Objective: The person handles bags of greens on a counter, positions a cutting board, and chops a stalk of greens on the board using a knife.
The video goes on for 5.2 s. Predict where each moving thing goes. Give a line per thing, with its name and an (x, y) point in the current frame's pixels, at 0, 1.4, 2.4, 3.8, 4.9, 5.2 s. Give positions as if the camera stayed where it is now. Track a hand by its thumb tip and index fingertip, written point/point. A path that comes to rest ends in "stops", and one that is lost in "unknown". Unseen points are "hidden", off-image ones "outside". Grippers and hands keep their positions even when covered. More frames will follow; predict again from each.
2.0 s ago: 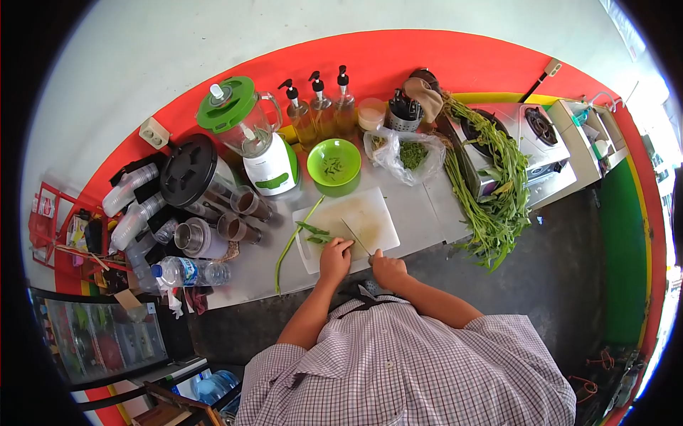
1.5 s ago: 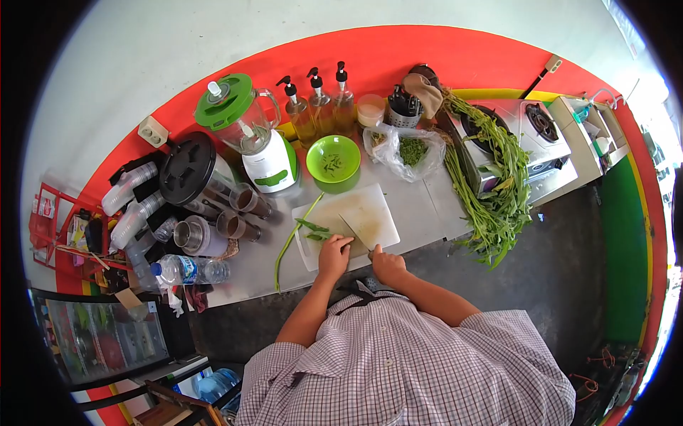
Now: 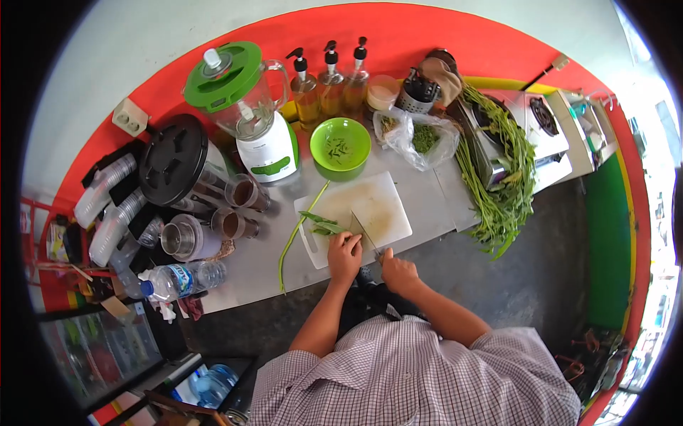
kitchen knife: (365, 232) (363, 232) (363, 229) (375, 232) (420, 224) (396, 229)
small bunch of green leaves: (333, 230) (333, 231) (330, 232) hidden hidden (377, 234)
left hand: (358, 242)/(358, 236) (359, 244)/(361, 237) (359, 245)/(361, 237) (362, 246)/(359, 240) (375, 220)/(371, 220) (382, 236)/(379, 230)
right hand: (387, 271)/(392, 259) (382, 274)/(390, 259) (382, 265)/(390, 251) (397, 266)/(402, 249) (432, 263)/(436, 247) (415, 266)/(417, 248)

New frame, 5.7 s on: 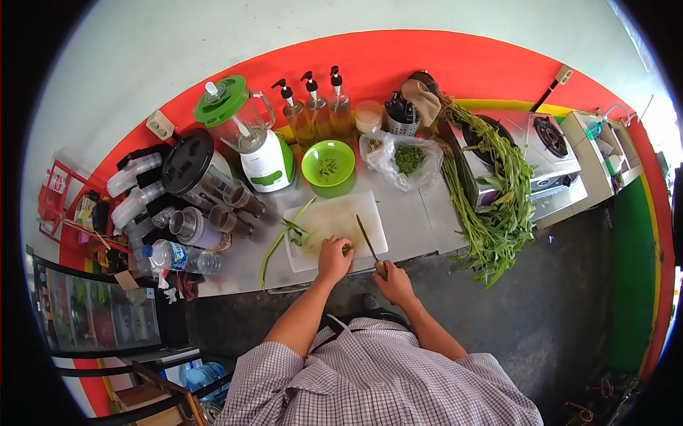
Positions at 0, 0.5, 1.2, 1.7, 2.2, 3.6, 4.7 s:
kitchen knife: (367, 240) (361, 242) (360, 247) (358, 247) (356, 246) stops

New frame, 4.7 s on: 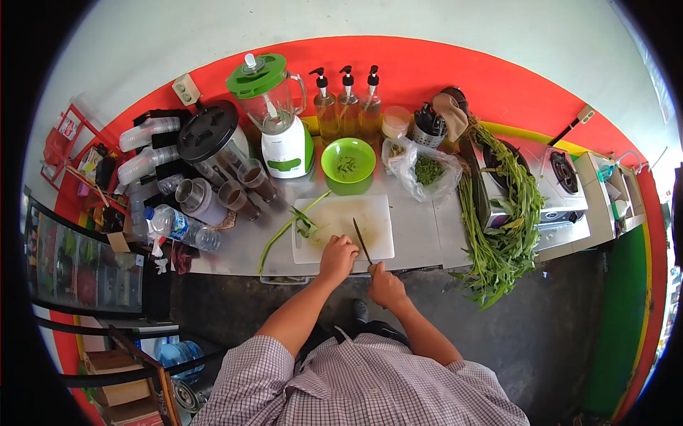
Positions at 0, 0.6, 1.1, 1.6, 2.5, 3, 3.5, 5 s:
right hand: (374, 284)/(382, 273) (378, 286)/(385, 275) (375, 285)/(381, 274) (373, 288)/(379, 277) (371, 288)/(377, 277) (372, 284)/(378, 272) (367, 284)/(376, 265) (361, 278)/(371, 264)

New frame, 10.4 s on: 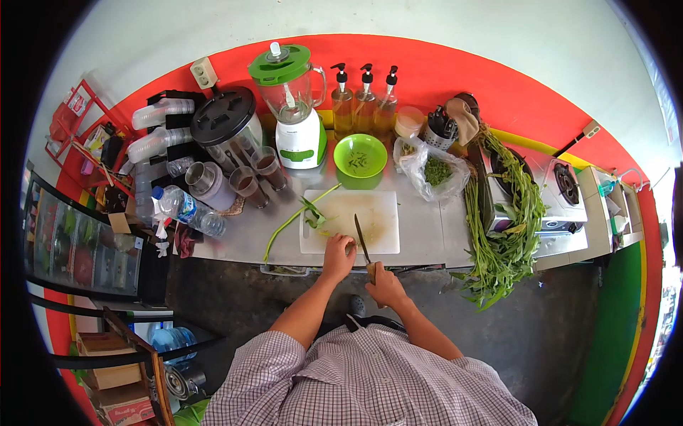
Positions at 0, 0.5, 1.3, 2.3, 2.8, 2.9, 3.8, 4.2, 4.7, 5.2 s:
kitchen knife: (362, 240) (377, 236) (370, 245) (366, 242) (364, 238) (364, 235) (364, 240) (363, 239) stops
small bunch of green leaves: (350, 246) (351, 245) (363, 245) (362, 243) (363, 244) (364, 243) (361, 244) stops
right hand: (368, 284)/(378, 270) (383, 279)/(394, 273) (377, 286)/(387, 272) (373, 285)/(380, 274) (372, 281)/(379, 270) (372, 277)/(380, 266) (371, 285)/(380, 271) (371, 283)/(378, 271) (370, 282)/(376, 272) (367, 278)/(375, 268)

